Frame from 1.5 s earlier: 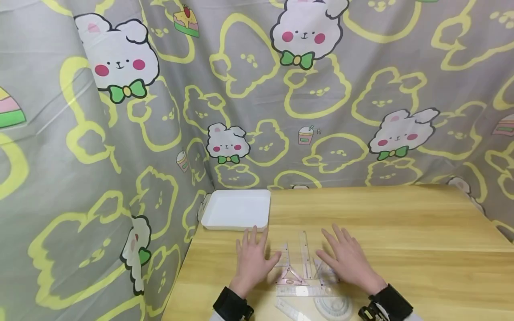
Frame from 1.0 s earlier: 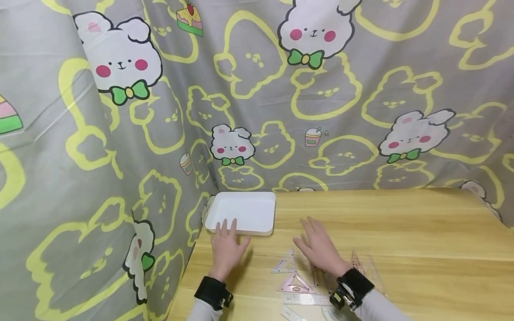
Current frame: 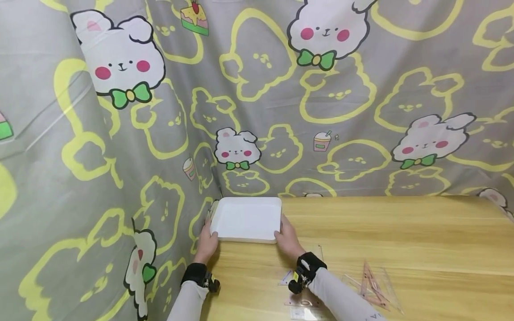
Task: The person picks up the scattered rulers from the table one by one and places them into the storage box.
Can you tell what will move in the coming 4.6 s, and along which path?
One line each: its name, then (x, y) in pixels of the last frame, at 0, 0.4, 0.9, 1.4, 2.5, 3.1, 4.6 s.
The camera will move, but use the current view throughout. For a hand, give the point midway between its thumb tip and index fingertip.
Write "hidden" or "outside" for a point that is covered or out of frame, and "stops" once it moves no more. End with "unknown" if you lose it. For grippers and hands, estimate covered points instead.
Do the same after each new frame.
white plastic storage tray: (247, 219) (247, 220) (254, 221) (270, 221) (306, 224) (316, 224) (327, 225)
clear straight ruler: (312, 313) (312, 313) (312, 313) (312, 313) (312, 313) (312, 313) (328, 315)
left hand: (216, 225) (218, 228) (222, 229) (238, 227) (271, 228) (283, 227) (324, 294)
right hand: (284, 223) (287, 224) (293, 224) (312, 226) (350, 230) (363, 230) (348, 300)

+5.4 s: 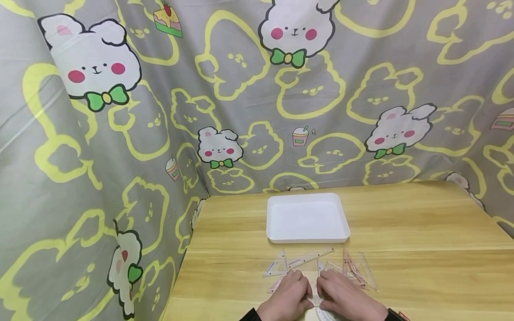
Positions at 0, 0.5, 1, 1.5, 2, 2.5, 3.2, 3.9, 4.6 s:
clear straight ruler: (314, 301) (314, 298) (313, 271) (317, 239) (321, 233) (322, 234) (322, 235) (318, 236) (318, 236)
clear straight ruler with blue dots: (311, 258) (311, 258) (311, 258) (311, 258) (311, 258) (311, 258) (311, 258) (311, 258) (309, 268)
left hand: (317, 302) (317, 295) (311, 269) (315, 238) (318, 228) (320, 234) (321, 234) (312, 248) (307, 272)
right hand: (326, 303) (325, 299) (328, 274) (333, 243) (334, 229) (337, 234) (336, 231) (321, 254) (320, 267)

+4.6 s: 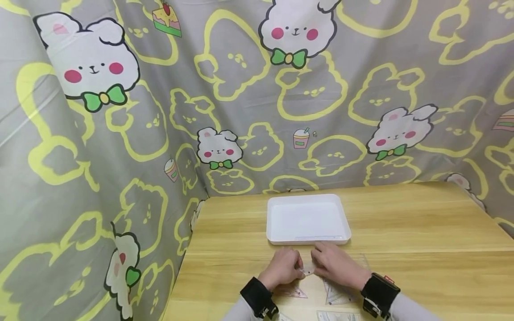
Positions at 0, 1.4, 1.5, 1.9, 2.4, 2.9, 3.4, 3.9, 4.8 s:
clear straight ruler with blue dots: (309, 270) (311, 232) (312, 230) (314, 227) (315, 229) (316, 232) stops
small clear blue set square: (273, 264) (273, 264) (273, 264) (273, 264) (273, 264) (273, 264) (273, 264) (273, 264) (284, 267)
left hand: (308, 275) (306, 231) (306, 228) (308, 226) (309, 229) (310, 227) (309, 227) (291, 257) (289, 273)
right hand: (321, 269) (328, 231) (328, 229) (330, 226) (331, 227) (333, 228) (332, 237) (316, 263) (301, 272)

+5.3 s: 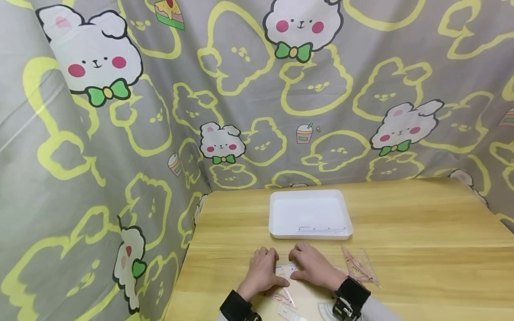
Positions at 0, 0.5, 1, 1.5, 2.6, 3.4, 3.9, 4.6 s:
small clear blue set square: (286, 269) (278, 268) (289, 267) (298, 265) (300, 263) (300, 266) (301, 268) (296, 258)
left hand: (289, 274) (283, 272) (294, 273) (304, 273) (305, 273) (298, 274) (297, 267) (299, 256)
right hand: (295, 271) (291, 267) (309, 260) (304, 264) (306, 266) (306, 269) (305, 268) (301, 255)

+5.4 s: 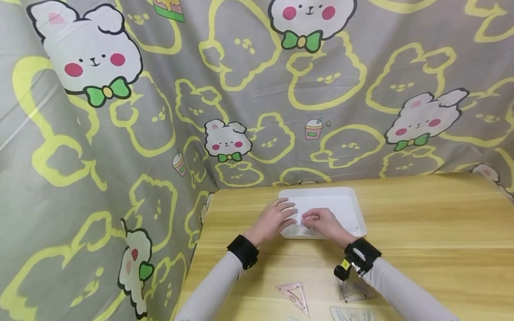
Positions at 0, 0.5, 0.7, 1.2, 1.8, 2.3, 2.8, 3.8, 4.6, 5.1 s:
pink transparent set square: (295, 295) (295, 295) (295, 295) (295, 295) (295, 295) (295, 295) (296, 293) (303, 289) (308, 248) (303, 216)
left hand: (302, 218) (298, 220) (299, 223) (299, 226) (297, 226) (299, 272) (305, 298) (303, 289) (306, 237) (302, 209)
right hand: (308, 223) (306, 227) (304, 230) (306, 231) (310, 234) (302, 279) (306, 304) (309, 293) (316, 240) (311, 210)

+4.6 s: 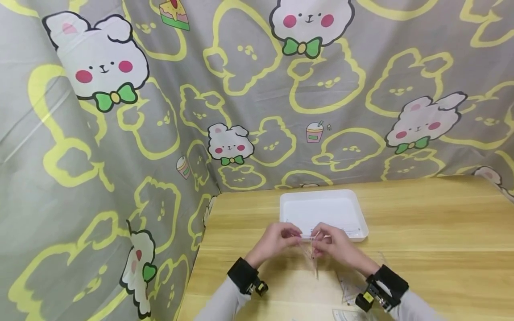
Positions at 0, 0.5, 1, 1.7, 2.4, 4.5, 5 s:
pink transparent set square: (309, 250) (304, 218) (303, 218) (303, 226) stops
left hand: (308, 239) (304, 211) (305, 212) (306, 220) (301, 222) outside outside
right hand: (318, 242) (313, 212) (311, 211) (313, 221) (310, 224) unknown

